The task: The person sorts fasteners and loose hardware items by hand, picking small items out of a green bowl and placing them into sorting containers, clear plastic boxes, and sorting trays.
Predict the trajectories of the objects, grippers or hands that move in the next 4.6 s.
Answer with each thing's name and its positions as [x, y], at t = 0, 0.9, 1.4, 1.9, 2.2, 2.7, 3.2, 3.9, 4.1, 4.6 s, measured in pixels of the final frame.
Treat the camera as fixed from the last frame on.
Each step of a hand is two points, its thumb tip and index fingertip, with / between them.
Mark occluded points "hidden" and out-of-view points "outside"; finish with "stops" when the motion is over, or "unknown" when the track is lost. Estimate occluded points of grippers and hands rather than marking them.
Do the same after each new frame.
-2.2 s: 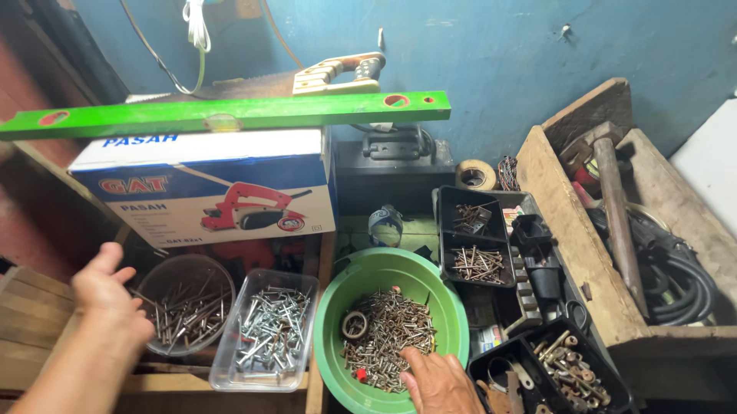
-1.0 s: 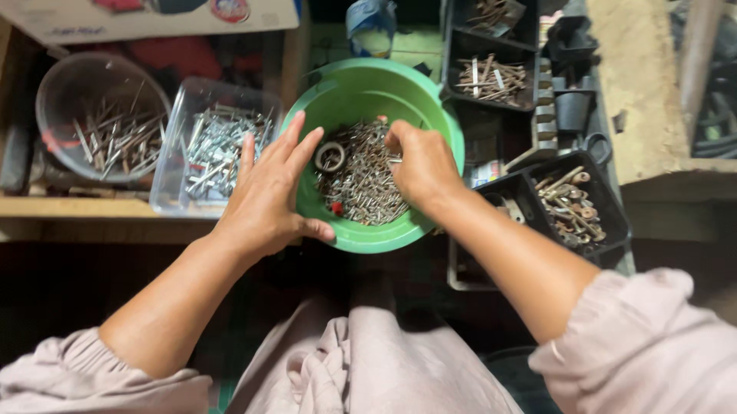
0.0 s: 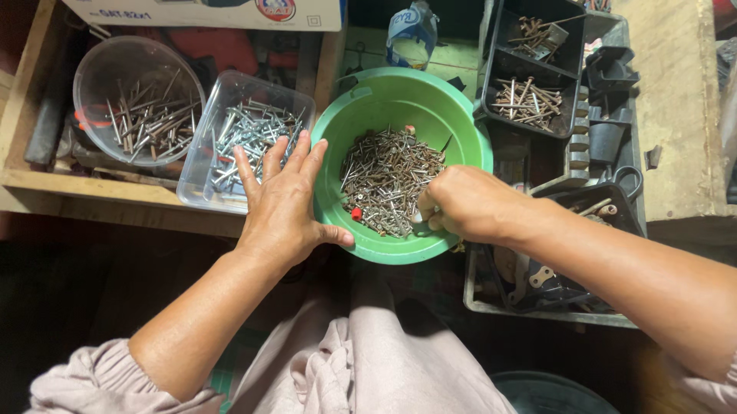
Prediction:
long rusty nail: hidden hidden hidden hidden [537, 77] [552, 91] [552, 91] [552, 91] [552, 91] hidden
left hand: [352, 252]/[320, 136] [350, 252]/[318, 137] [349, 254]/[321, 140] [347, 256]/[319, 138] [333, 259]/[341, 131] [331, 260]/[341, 139] stops
right hand: [438, 226]/[427, 220] [369, 161]/[361, 151] [360, 180]/[349, 178] [445, 121]/[458, 96] [572, 60]/[598, 36] [396, 184]/[379, 171] [424, 182]/[429, 154] [570, 129]/[584, 103] [575, 115]/[583, 89] [409, 219]/[414, 170]

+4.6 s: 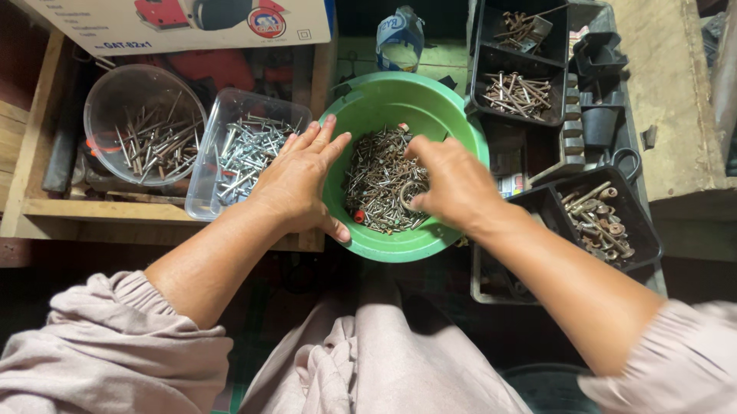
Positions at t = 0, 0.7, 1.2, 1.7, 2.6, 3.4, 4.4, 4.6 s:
left hand: [341, 245]/[346, 131] [339, 246]/[343, 135] [339, 244]/[347, 129] [339, 245]/[346, 133] [341, 246]/[348, 133] [343, 236]/[315, 126] [338, 249]/[312, 120] [340, 248]/[313, 120]
right hand: [412, 205]/[413, 156] [395, 186]/[385, 165] [440, 149]/[445, 129] [497, 118]/[508, 95] [536, 60]/[575, 21] [368, 190]/[351, 168] unknown

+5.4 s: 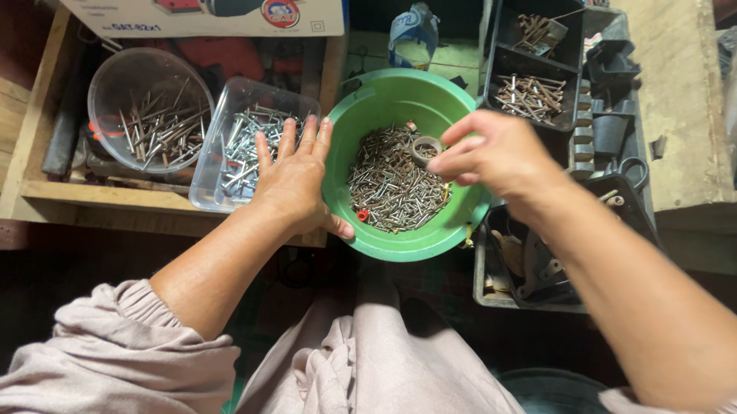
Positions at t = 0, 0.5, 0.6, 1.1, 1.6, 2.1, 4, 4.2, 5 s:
right hand: [440, 163]/[445, 144] [528, 103]/[543, 69] [458, 152]/[455, 125] [391, 196]/[379, 174] [456, 124]/[457, 113] [543, 74]/[563, 39] unknown

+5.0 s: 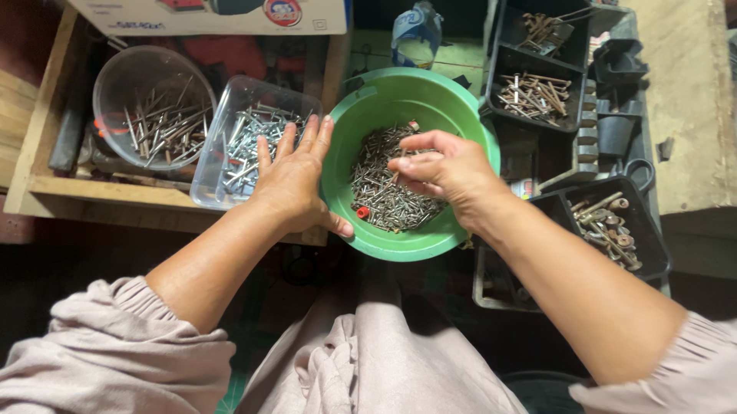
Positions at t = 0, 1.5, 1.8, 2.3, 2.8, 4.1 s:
right hand: [402, 165]/[401, 146] [612, 37]/[635, 2] [597, 39]/outside [430, 185]/[415, 171] [392, 159]/[389, 141] [397, 221]/[406, 200]

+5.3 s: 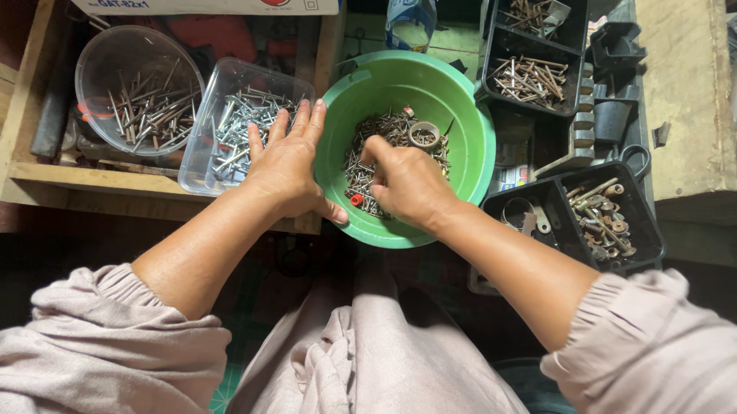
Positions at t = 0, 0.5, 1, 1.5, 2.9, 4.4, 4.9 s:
flat metal strip: hidden hidden [428, 103] [580, 57] stops
left hand: [341, 228]/[316, 97] [339, 228]/[314, 96] [340, 228]/[321, 97] [337, 233]/[339, 111] [334, 235]/[336, 117] [73, 14]/[144, 60] [61, 11]/[129, 49]
right hand: [379, 185]/[371, 159] [384, 189]/[372, 159] [434, 134]/[441, 106] [437, 138]/[436, 116] [401, 166]/[405, 147] [407, 227]/[404, 202] [414, 203]/[415, 184]

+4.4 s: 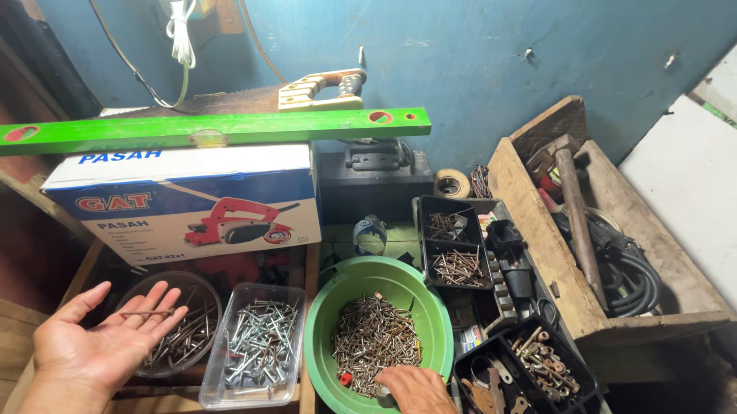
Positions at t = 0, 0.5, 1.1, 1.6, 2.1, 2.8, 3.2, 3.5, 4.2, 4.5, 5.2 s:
small tape roll: [386, 393] [386, 393] [386, 393] [386, 393] [386, 393] [386, 393] [387, 299] [378, 359] [387, 372] stops
left hand: [108, 287]/[152, 297] [93, 274]/[138, 283] [137, 291]/[136, 273] [317, 385]/[307, 311] [320, 389]/[317, 313] [331, 400]/[321, 301] [330, 399]/[321, 305] [328, 399]/[319, 305] [318, 402]/[309, 307] [323, 401]/[319, 303] [325, 411]/[314, 296]
right hand: [387, 403]/[380, 374] [381, 388]/[382, 363] [384, 375]/[390, 353] [370, 340]/[377, 320] [414, 315]/[415, 308] [395, 373]/[400, 343] [375, 317]/[387, 302] [370, 373]/[381, 356] [356, 305]/[358, 287] [392, 310]/[404, 295] [384, 326]/[383, 311]

